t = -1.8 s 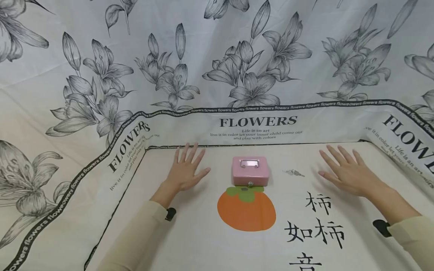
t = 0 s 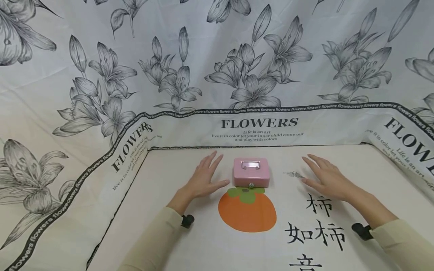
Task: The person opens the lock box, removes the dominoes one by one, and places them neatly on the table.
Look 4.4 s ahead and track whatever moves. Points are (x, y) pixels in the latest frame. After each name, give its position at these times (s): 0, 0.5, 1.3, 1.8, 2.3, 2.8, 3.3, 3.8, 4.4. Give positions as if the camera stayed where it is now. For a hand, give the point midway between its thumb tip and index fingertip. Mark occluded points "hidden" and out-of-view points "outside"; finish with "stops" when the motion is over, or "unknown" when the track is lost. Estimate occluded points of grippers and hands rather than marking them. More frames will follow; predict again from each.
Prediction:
left hand: (232, 167) (236, 170) (240, 171) (241, 171) (243, 172) (244, 172) (248, 173) stops
right hand: (308, 168) (305, 169) (301, 171) (299, 172) (299, 173) stops

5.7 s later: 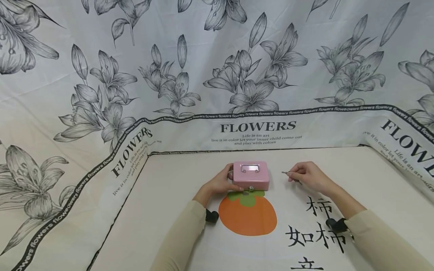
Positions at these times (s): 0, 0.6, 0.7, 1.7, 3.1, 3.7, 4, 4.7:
small silver keys on a ring: (288, 174) (284, 177) (284, 178) (272, 181) (257, 188) (254, 189) (251, 188) (251, 187)
right hand: (294, 175) (290, 177) (289, 178) (280, 184) (265, 191) (264, 192) (258, 193) (256, 188)

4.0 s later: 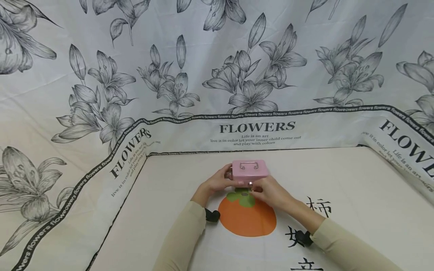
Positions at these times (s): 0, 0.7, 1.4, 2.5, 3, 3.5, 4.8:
right hand: (258, 193) (256, 189) (258, 190) (264, 189) (273, 185) (272, 174) (268, 173)

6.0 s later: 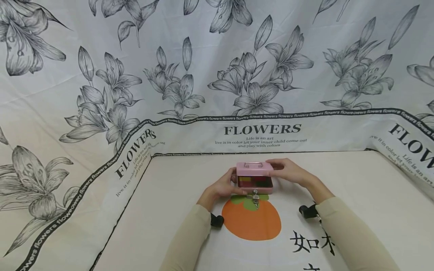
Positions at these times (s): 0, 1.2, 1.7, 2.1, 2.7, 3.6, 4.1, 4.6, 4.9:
right hand: (270, 167) (269, 159) (272, 156) (272, 155) (274, 158) (274, 164) (271, 171) (267, 176) (268, 180)

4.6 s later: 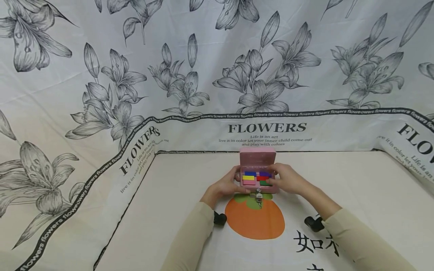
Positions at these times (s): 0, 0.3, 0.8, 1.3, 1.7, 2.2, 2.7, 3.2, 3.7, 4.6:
green domino: (264, 183) (264, 183) (264, 183) (261, 183) (261, 184) (261, 183) (260, 183) (260, 182) (260, 180) (262, 175)
right hand: (271, 175) (272, 179) (272, 182) (271, 184) (269, 183) (266, 183) (266, 184) (266, 184) (265, 181) (266, 176)

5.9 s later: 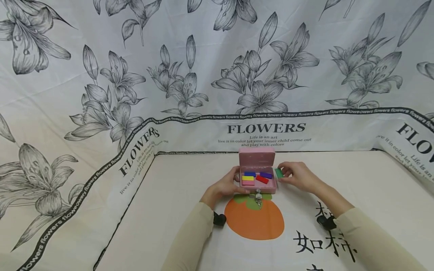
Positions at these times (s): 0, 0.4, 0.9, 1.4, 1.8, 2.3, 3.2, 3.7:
right hand: (284, 174) (288, 177) (289, 180) (289, 180) (288, 181) (290, 180) (283, 175) (271, 176)

